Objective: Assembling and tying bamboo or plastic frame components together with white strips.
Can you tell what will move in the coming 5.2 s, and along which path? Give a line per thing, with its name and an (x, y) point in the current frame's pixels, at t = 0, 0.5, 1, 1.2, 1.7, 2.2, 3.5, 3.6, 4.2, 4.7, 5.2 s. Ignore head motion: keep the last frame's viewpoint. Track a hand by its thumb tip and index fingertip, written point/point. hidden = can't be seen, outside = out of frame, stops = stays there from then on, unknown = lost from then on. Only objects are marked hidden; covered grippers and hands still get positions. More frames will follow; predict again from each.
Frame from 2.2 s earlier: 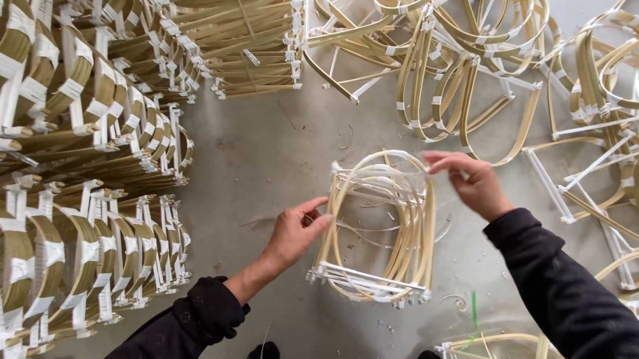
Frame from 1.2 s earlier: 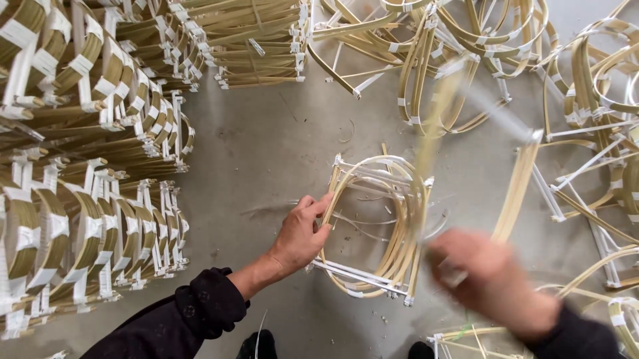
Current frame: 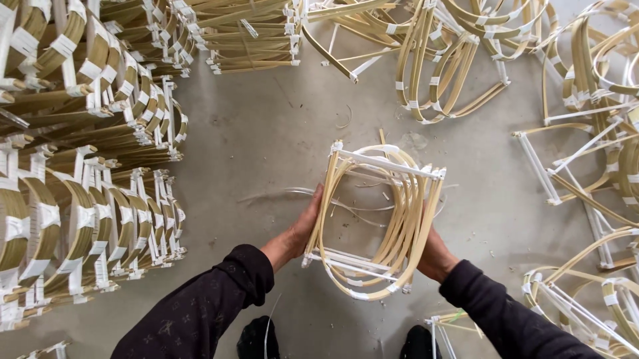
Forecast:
stack of U-shaped bamboo frames: (373, 223) (385, 235) (390, 245) stops
U-shaped bamboo frame with white crossbar: (375, 219) (388, 236) (392, 239) (392, 239) (392, 239) hidden hidden hidden hidden hidden hidden
white tie strip: (298, 191) (298, 191) (298, 191) (327, 200) (309, 211) (293, 237) (315, 291) (324, 299) hidden hidden hidden
left hand: (322, 188)/(347, 195) (329, 203)/(349, 208) (319, 207)/(319, 203) (317, 206)/(321, 204) (284, 207)/(287, 207) (272, 246)/(282, 242) (312, 228)/(315, 225) (312, 230)/(314, 227) (344, 238)/(356, 231) (354, 238)/(358, 234) (356, 251)/(360, 248)
right hand: (424, 205)/(394, 211) (424, 224)/(406, 229) (472, 201)/(452, 198) (497, 189)/(481, 182) (388, 237)/(378, 224) (367, 213)/(366, 212) (388, 231)/(374, 225) (399, 231)/(388, 226) (354, 257)/(342, 249) (361, 241)/(352, 229) (363, 234)/(355, 238)

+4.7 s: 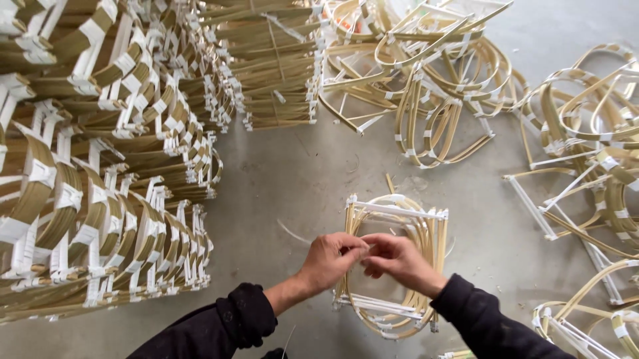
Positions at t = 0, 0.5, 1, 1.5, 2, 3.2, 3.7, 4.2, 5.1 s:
white tie strip: (363, 249) (362, 253) (356, 246) (354, 246) (347, 237) (349, 240) (348, 250) (352, 243) (341, 237)
white tie strip: (294, 234) (294, 234) (294, 234) (294, 234) (294, 234) (294, 234) (294, 234) (294, 234) (385, 247)
left hand: (362, 250)/(365, 248) (363, 261)/(367, 259) (338, 236)/(347, 245) (341, 236)/(341, 245) (347, 233)/(350, 240) (347, 245)/(345, 244) (345, 250)/(344, 247) (350, 248)/(344, 245) (389, 266)/(392, 257)
right hand: (368, 256)/(360, 247) (370, 251)/(363, 256) (376, 231)/(374, 234) (377, 224)/(379, 234) (351, 244)/(351, 241) (354, 238)/(356, 240) (354, 254)/(348, 254) (359, 243)/(353, 244) (465, 227)/(461, 232)

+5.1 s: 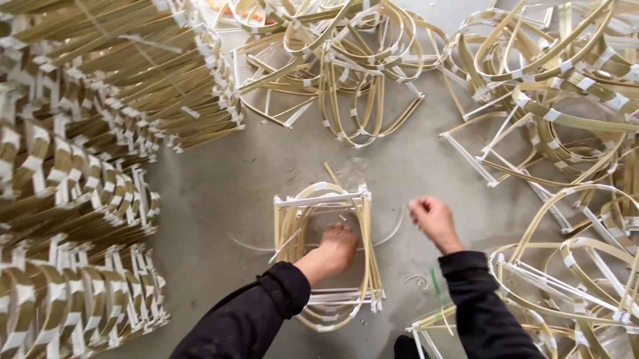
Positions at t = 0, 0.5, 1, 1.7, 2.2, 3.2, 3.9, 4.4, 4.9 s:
white tie strip: (319, 246) (407, 232) (400, 237) (385, 237) (379, 255) (382, 237) (382, 232) (372, 231) (378, 234)
left hand: (347, 256)/(350, 246) (340, 245)/(345, 233) (338, 242)/(333, 234) (381, 265)/(387, 243) (376, 263)/(385, 262) (378, 255)/(389, 246) (360, 240)/(366, 245) (359, 230)/(371, 247) (364, 227)/(372, 244)
right hand: (411, 200)/(410, 205) (461, 220)/(465, 224) (453, 208)/(450, 208) (394, 251)/(394, 244) (384, 238)/(382, 226) (381, 244)/(379, 244) (388, 225)/(383, 230) (390, 222)/(381, 227) (398, 215)/(390, 223)

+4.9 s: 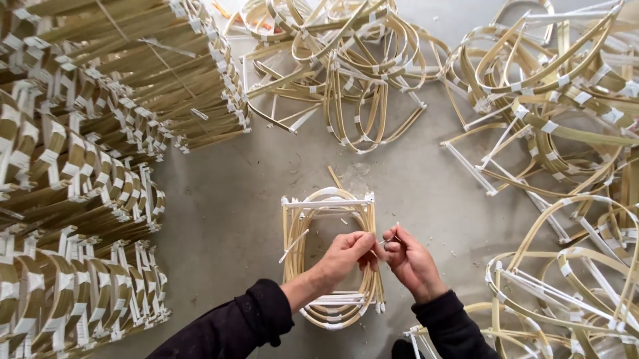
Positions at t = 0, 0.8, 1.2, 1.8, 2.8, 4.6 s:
stack of U-shaped bamboo frames: (330, 258) (330, 258) (330, 258) (330, 258) (330, 258) outside
white tie strip: (382, 244) (397, 233) (389, 240) (400, 247) (386, 248) hidden
left hand: (369, 236)/(377, 254) (394, 234)/(390, 246) (401, 235)/(392, 234) (380, 247)/(379, 246) (383, 251)/(379, 248) outside
right hand: (402, 227)/(394, 234) (404, 237)/(396, 237) (383, 248)/(377, 245) (394, 248)/(391, 241) (392, 248)/(382, 247) (346, 237)/(340, 222)

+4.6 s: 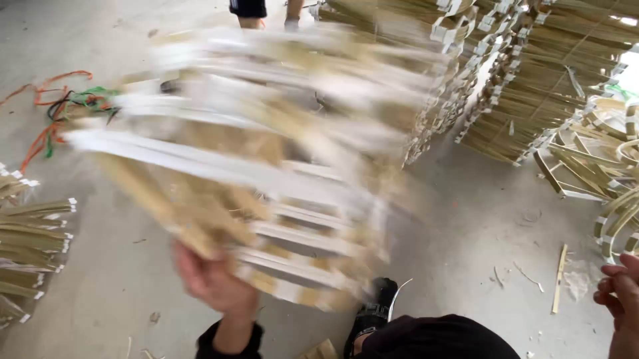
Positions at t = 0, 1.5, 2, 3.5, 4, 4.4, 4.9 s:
bunch of white tie strips: hidden hidden outside hidden (414, 302) (437, 278) (561, 333)
thin white strip: (395, 297) (395, 297) (395, 297) (395, 297) outside outside hidden
left hand: (217, 246)/(200, 221) (603, 311)/outside (561, 352)/outside (537, 344)/(548, 344) (510, 327)/(516, 331) (490, 349)/(503, 331) (524, 320)/(516, 328)
right hand: (623, 276)/(624, 266) outside outside unknown

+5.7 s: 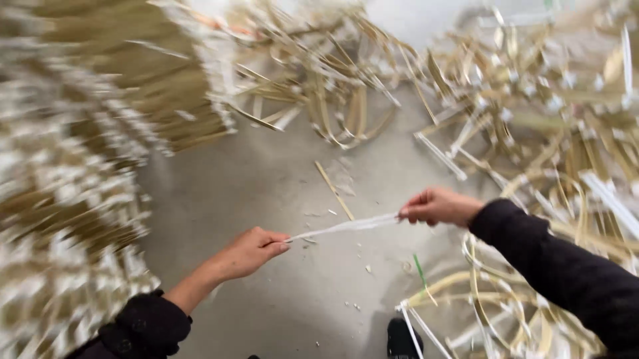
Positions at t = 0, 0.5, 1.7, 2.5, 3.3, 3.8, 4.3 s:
bunch of white tie strips: (344, 226) (371, 219) (339, 223) stops
U-shaped bamboo frame with white crossbar: (521, 234) (521, 218) (333, 233) stops
U-shaped bamboo frame with white crossbar: hidden (574, 259) (459, 221) (354, 220) (364, 244) (413, 268) (432, 208)
left hand: (288, 247)/(294, 246) (298, 252)/(303, 254) (303, 253)/(294, 240) (328, 220)/(322, 210) (338, 224)/(345, 221) (387, 242)/(399, 236) (380, 203)/(394, 201)
right hand: (406, 215)/(402, 224) (481, 262)/(488, 253) (407, 235)/(413, 222) (392, 185)/(378, 195) (408, 186)/(392, 184) (398, 215)/(409, 191) (417, 200)/(425, 193)

